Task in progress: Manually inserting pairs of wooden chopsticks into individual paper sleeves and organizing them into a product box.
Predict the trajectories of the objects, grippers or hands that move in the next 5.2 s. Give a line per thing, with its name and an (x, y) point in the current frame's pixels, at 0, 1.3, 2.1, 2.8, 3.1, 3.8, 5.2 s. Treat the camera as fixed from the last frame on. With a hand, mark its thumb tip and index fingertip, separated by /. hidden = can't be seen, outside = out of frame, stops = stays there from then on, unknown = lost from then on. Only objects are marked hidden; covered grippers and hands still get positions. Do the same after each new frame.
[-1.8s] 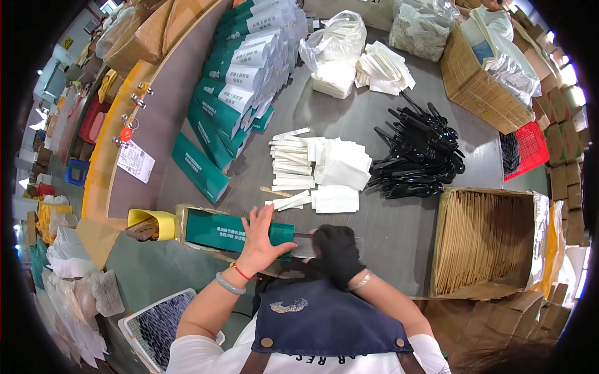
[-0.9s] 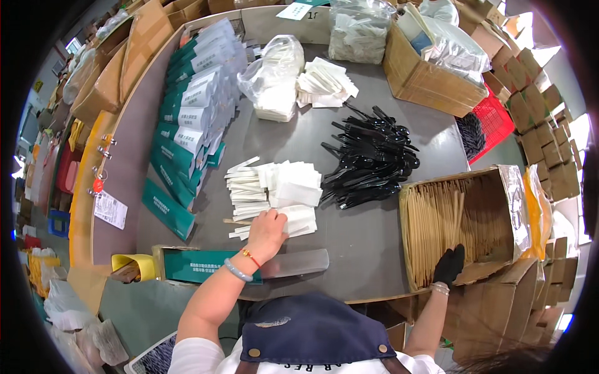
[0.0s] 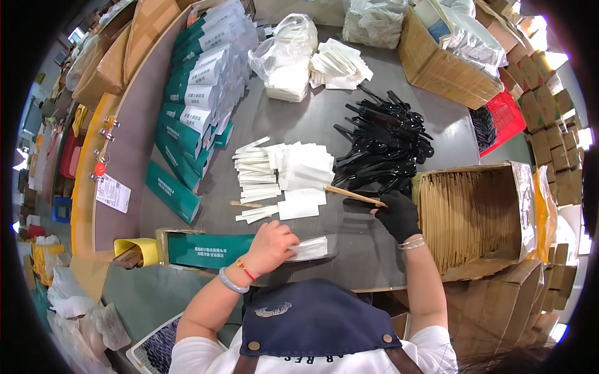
green paper sleeve: (215, 251) (215, 251) (215, 251) (234, 252) (240, 251) (174, 200) (174, 200)
pair of wooden chopsticks: (354, 195) (343, 213) (302, 243) (297, 256) hidden hidden hidden
black plastic spoon: (360, 204) (349, 225) (305, 246) (298, 247) hidden hidden hidden
white folded napkin: hidden (305, 227) (305, 227) (305, 227) (305, 227) (305, 227) (309, 243)
white wrapped toothpick: (262, 216) (266, 210) (305, 253) hidden hidden hidden hidden
left hand: (293, 255)/(297, 245) (261, 216)/(259, 210) (289, 264)/(292, 257) (288, 271)/(291, 240) (291, 261)/(300, 236) (255, 242)/(241, 217) (293, 248)/(291, 240)
right hand: (373, 213)/(381, 205) (355, 235)/(364, 229) (325, 252)/(328, 239) (308, 265)/(303, 254) (305, 260)/(307, 252) (345, 262)/(355, 236) (444, 246)/(446, 248)

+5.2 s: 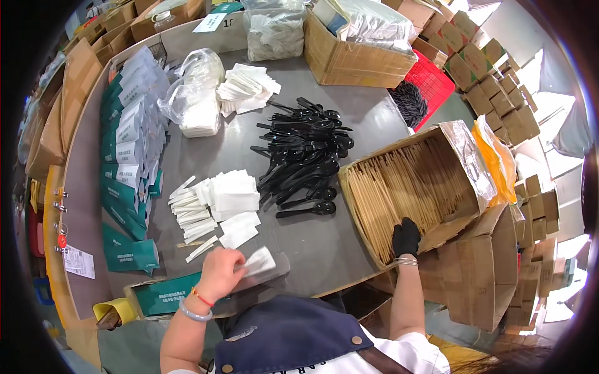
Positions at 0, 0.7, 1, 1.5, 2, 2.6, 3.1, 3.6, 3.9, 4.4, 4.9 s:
metal scoop guide: (262, 272) (262, 272) (262, 272) (262, 272) (262, 272) (269, 250) (259, 271) stops
green paper sleeve: (170, 295) (174, 294) (174, 295) (178, 294) (196, 288) (162, 256) (127, 237) stops
green paper sleeve: hidden hidden hidden hidden hidden (186, 297) (170, 294) stops
pair of wooden chopsticks: hidden (273, 212) (237, 258) (268, 276) (260, 279) hidden hidden hidden hidden hidden hidden
black plastic spoon: hidden (300, 204) (288, 228) (268, 266) (257, 265) hidden hidden hidden hidden hidden hidden
white folded napkin: (258, 263) (252, 274) (252, 274) (259, 274) hidden hidden hidden hidden hidden hidden hidden
white folded napkin: hidden hidden hidden hidden hidden hidden (244, 235) (244, 235) (244, 235) (242, 230) (262, 269)
white wrapped toothpick: hidden hidden hidden hidden hidden hidden (206, 244) (210, 242) (218, 235) (242, 236) (259, 267)
left hand: (244, 272)/(241, 265) (241, 282)/(242, 280) (241, 300)/(241, 286) (227, 302)/(215, 275) (250, 291)/(241, 263) (201, 267)/(206, 256) (227, 282)/(196, 260) (208, 254)/(201, 245) (212, 245)/(209, 243) (237, 249)/(229, 241) (245, 282)/(249, 268)
right hand: (398, 225)/(400, 225) (310, 215)/(310, 206) (279, 253)/(279, 245) (305, 265)/(293, 257) (266, 283)/(265, 270) (297, 266)/(296, 238) (287, 280)/(283, 252) (303, 246)/(301, 229) (398, 218)/(404, 212) (405, 218)/(405, 224) (312, 211)/(311, 204)

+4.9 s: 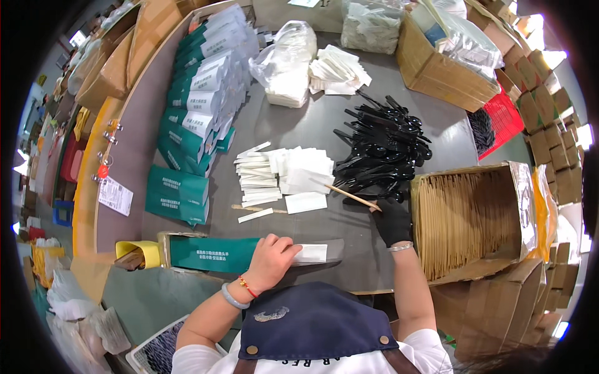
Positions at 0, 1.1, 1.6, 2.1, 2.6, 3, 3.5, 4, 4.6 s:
metal scoop guide: (314, 252) (314, 252) (308, 252) (314, 247) (282, 254) (307, 252) stops
green paper sleeve: (215, 254) (225, 253) (233, 254) (173, 203) stops
pair of wooden chopsticks: (348, 194) (301, 257) (252, 239) (207, 219) (207, 219) hidden hidden hidden hidden
pair of wooden chopsticks: hidden hidden hidden hidden hidden hidden hidden (344, 202) (308, 255)
black plastic spoon: (360, 203) (295, 247) hidden hidden hidden hidden hidden hidden hidden
black plastic spoon: hidden hidden hidden hidden (369, 217) (369, 217) (369, 217) (359, 213) (302, 248)
white folded napkin: (306, 202) (306, 202) (306, 202) (306, 202) (306, 202) (306, 202) (307, 203) (312, 241) (303, 256)
white wrapped toothpick: (256, 215) (256, 215) (256, 215) (256, 215) (256, 215) (256, 215) (282, 227) (310, 239) hidden
left hand: (290, 261)/(299, 249) (282, 272)/(285, 240) (282, 263)/(300, 250) (270, 254)/(249, 225) (260, 246)/(242, 220) (236, 217)/(233, 208) (290, 210)/(288, 203) (298, 245)/(298, 235) (267, 276)/(266, 246)
right hand: (374, 209)/(375, 203) (321, 261)/(320, 252) (312, 265)/(317, 238) (337, 265)/(345, 239) (293, 267)/(294, 238) (443, 238)/(450, 236) (454, 240)/(456, 242) (368, 220)/(372, 214) (333, 263)/(327, 245)

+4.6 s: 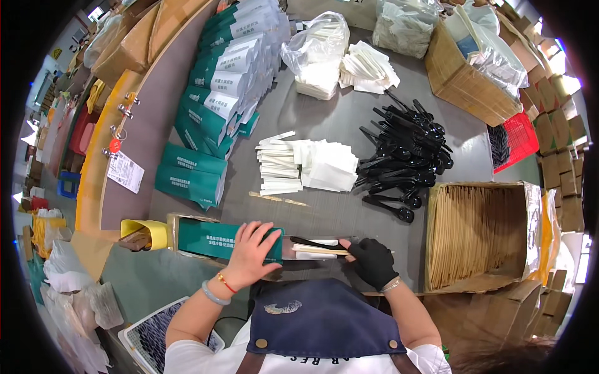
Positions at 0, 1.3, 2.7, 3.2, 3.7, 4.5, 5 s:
metal scoop guide: (318, 249) (331, 242) (326, 250) stops
green paper sleeve: (225, 240) (188, 170) stops
pair of wooden chopsticks: hidden hidden hidden hidden hidden (472, 220) (362, 194)
white folded napkin: hidden hidden hidden hidden (326, 175) (322, 193) (322, 199)
white wrapped toothpick: hidden hidden (271, 198) (287, 205) hidden hidden hidden
left hand: (279, 267)/(281, 237) (277, 241)/(260, 212) (259, 200)/(257, 199) (273, 208)/(274, 206) (313, 185)/(314, 182) (311, 215)/(314, 193) (310, 207)/(311, 192)
right hand: (345, 261)/(342, 242) (350, 262)/(364, 238) (498, 214)/(507, 215) (470, 217)/(478, 220) (461, 221)/(475, 221) (452, 248)/(447, 245) (386, 212)/(388, 205)

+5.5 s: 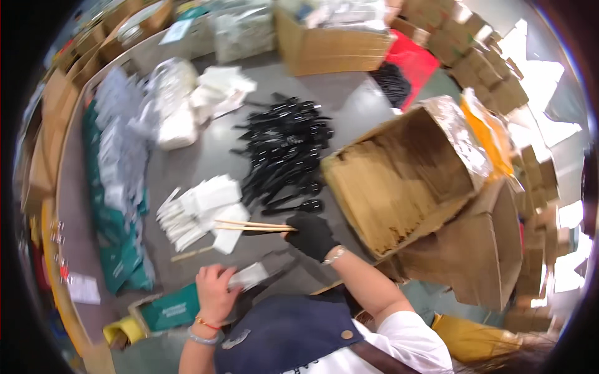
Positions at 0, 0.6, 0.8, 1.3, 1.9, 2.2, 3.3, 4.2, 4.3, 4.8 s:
metal scoop guide: (262, 272) (262, 272) (262, 272) (245, 275) (237, 272) (215, 286) (205, 278) stops
green paper sleeve: (173, 309) (179, 305) (191, 298) (194, 297) (122, 258) stops
green paper sleeve: hidden hidden hidden hidden (178, 303) (179, 300) (177, 303) (180, 304) (179, 304) (197, 296)
pair of wooden chopsticks: (255, 226) (263, 274) (250, 277) hidden hidden hidden hidden hidden hidden hidden
pair of wooden chopsticks: hidden hidden hidden hidden hidden hidden (363, 183) (254, 264) (266, 267) hidden
black plastic spoon: (262, 233) (257, 266) (246, 269) hidden hidden hidden hidden hidden hidden hidden
white folded napkin: hidden hidden hidden hidden hidden (238, 229) (242, 224) (253, 276) (255, 275) hidden
left hand: (239, 288)/(235, 271) (232, 305)/(216, 278) (245, 298)/(230, 269) (242, 292)/(245, 275) (229, 287)/(195, 267) (229, 287)/(197, 266) (239, 245)/(229, 236) (236, 305)/(228, 283) (231, 304)/(217, 279) (244, 291)/(235, 261)
right hand: (286, 234)/(289, 226) (292, 268)/(278, 257) (270, 277)/(260, 268) (264, 285)/(256, 257) (285, 274)/(280, 248) (255, 293)/(245, 267) (373, 206)/(377, 197) (278, 266)/(267, 252) (286, 265)/(272, 253) (254, 277)/(253, 267)

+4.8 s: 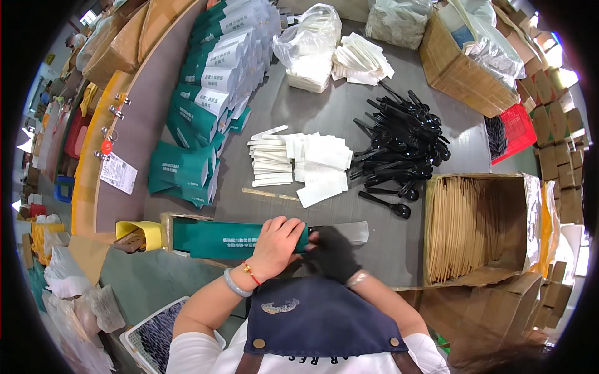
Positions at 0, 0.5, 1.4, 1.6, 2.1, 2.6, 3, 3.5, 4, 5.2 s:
metal scoop guide: (341, 234) (327, 222) (318, 243) (318, 243) (318, 243) (318, 243) (318, 243) (318, 243) (318, 243) (321, 235)
green paper sleeve: (243, 240) (185, 162) (181, 159) stops
green paper sleeve: hidden (225, 242) (225, 242) (225, 242) (225, 242) (225, 242) (225, 242) (225, 242) (233, 242) (222, 228)
pair of wooden chopsticks: hidden hidden hidden hidden (481, 213) (366, 191) (361, 195) (308, 242) (324, 246) hidden
black plastic spoon: hidden hidden hidden (384, 205) (384, 205) (377, 202) (380, 190) (314, 236) (309, 236) hidden
white folded napkin: hidden hidden (321, 191) (321, 191) (319, 188) (322, 243) (316, 244) (313, 248) hidden hidden
white wrapped toothpick: hidden hidden (278, 182) (282, 188) (320, 192) (320, 245) (315, 247) hidden hidden hidden
left hand: (294, 256)/(304, 225) (235, 207)/(241, 189) (270, 191)/(267, 178) (270, 191)/(269, 189) (308, 204)/(304, 194) (299, 260)/(306, 246) (288, 268)/(299, 249) (283, 267)/(290, 245) (291, 260)/(296, 227) (277, 238)/(289, 229)
right hand: (312, 248)/(316, 238) (347, 247)/(359, 220) (361, 235)/(369, 217) (450, 237)/(458, 234) (472, 243)/(470, 250) (389, 211)/(391, 206) (385, 211)/(388, 206) (336, 250)/(333, 235) (341, 248)/(341, 242) (338, 250)/(345, 222)

